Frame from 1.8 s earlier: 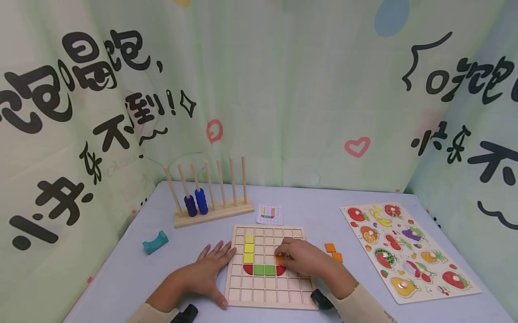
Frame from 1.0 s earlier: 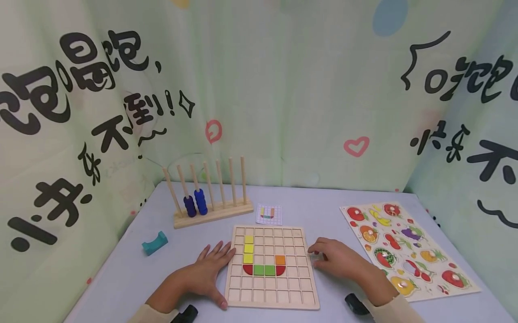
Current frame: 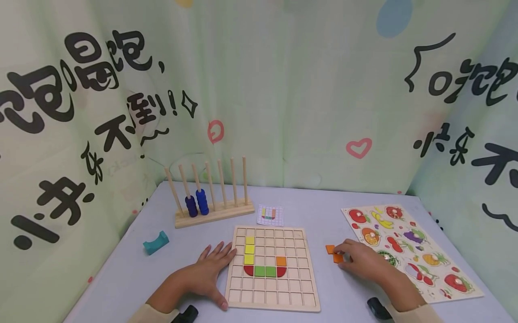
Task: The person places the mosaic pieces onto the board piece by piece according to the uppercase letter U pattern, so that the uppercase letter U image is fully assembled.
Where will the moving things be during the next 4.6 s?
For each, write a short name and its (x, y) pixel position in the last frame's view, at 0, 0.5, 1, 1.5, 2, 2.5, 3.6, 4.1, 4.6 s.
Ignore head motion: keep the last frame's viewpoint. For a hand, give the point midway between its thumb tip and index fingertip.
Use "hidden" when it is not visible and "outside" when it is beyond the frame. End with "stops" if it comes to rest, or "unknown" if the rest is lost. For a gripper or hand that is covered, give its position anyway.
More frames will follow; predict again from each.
orange square mosaic tile: (338, 258) (333, 259) (322, 257) (310, 253) (298, 251) (288, 251) (280, 250) stops
right hand: (340, 259) (336, 259) (325, 254) (313, 252) (301, 249) (292, 249) (284, 249) stops

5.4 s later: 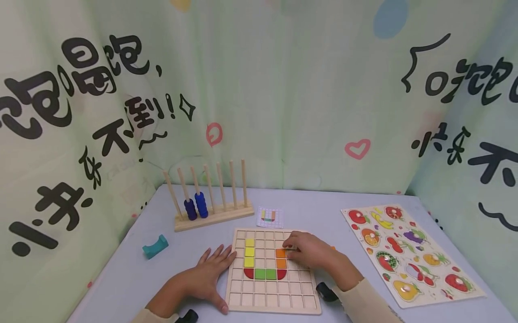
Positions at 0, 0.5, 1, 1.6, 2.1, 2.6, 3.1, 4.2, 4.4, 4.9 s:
orange square mosaic tile: (333, 249) (333, 249) (333, 249) (331, 250) (330, 251) (320, 250) (307, 246) (289, 244) (286, 244) (283, 244)
right hand: (291, 250) (314, 252) (330, 251) (333, 251) (333, 250) (323, 248) (311, 244) (293, 242) (290, 242) (287, 242)

